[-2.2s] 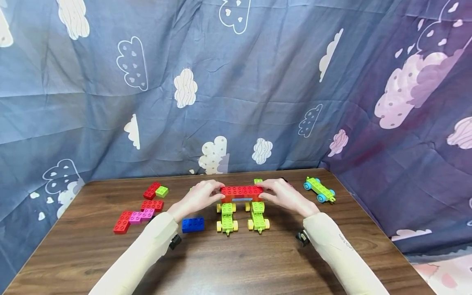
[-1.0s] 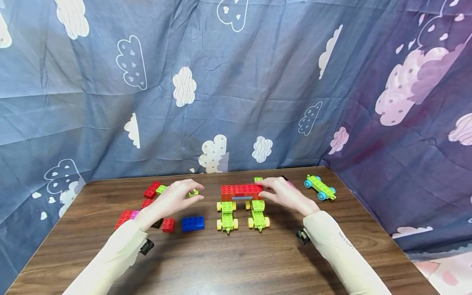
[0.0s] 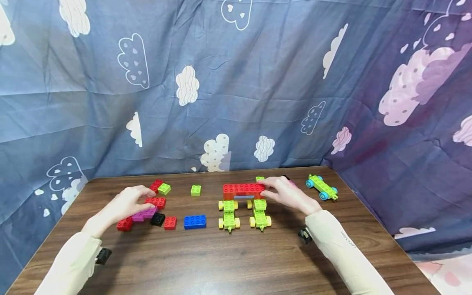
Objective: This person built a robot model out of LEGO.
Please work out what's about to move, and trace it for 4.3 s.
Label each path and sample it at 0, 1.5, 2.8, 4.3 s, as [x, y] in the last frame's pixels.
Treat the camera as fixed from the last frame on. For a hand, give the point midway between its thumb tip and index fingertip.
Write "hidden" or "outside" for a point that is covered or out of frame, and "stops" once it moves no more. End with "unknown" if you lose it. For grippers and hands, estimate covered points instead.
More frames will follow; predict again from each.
black square brick: [158, 220] [158, 220] [158, 219] [197, 189]
left hand: [162, 201] [149, 216] [167, 220] [207, 190]

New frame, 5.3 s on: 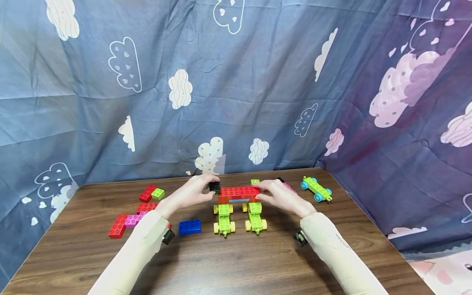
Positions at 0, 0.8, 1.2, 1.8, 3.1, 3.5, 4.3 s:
right hand: [261, 192] [261, 192] [262, 191] [261, 192] [264, 191] [267, 188] [280, 180]

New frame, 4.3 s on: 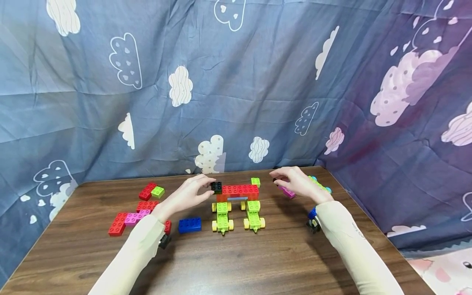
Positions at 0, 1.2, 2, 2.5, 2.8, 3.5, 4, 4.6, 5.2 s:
black square brick: hidden [272, 183] [273, 195] [273, 195] [273, 196] [272, 195] [271, 190] [267, 186] [261, 186]
right hand: [280, 178] [280, 184] [281, 194] [279, 195] [280, 196] [279, 195] [278, 190] [274, 186] [269, 186]

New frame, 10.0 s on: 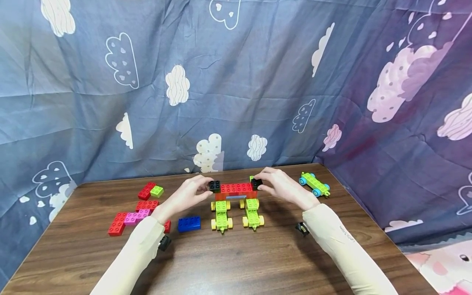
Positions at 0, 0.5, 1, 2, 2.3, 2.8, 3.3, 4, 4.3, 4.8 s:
lime green square brick: [157, 192] [157, 192] [157, 192] [157, 192] [157, 192] [160, 191] [165, 193] [171, 193] [171, 193] [174, 182]
left hand: [221, 187] [221, 187] [221, 187] [189, 181] [174, 183] [173, 191] [176, 190] [176, 197] [175, 195] [180, 183]

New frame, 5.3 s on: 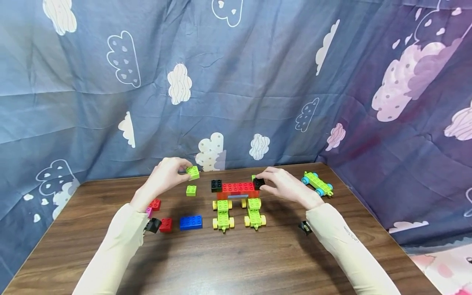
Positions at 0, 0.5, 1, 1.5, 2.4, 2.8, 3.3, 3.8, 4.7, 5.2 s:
lime green square brick: [192, 173] [214, 171] [225, 174] [229, 178] [232, 182] stops
left hand: [199, 172] [220, 171] [232, 174] [236, 178] [240, 182] stops

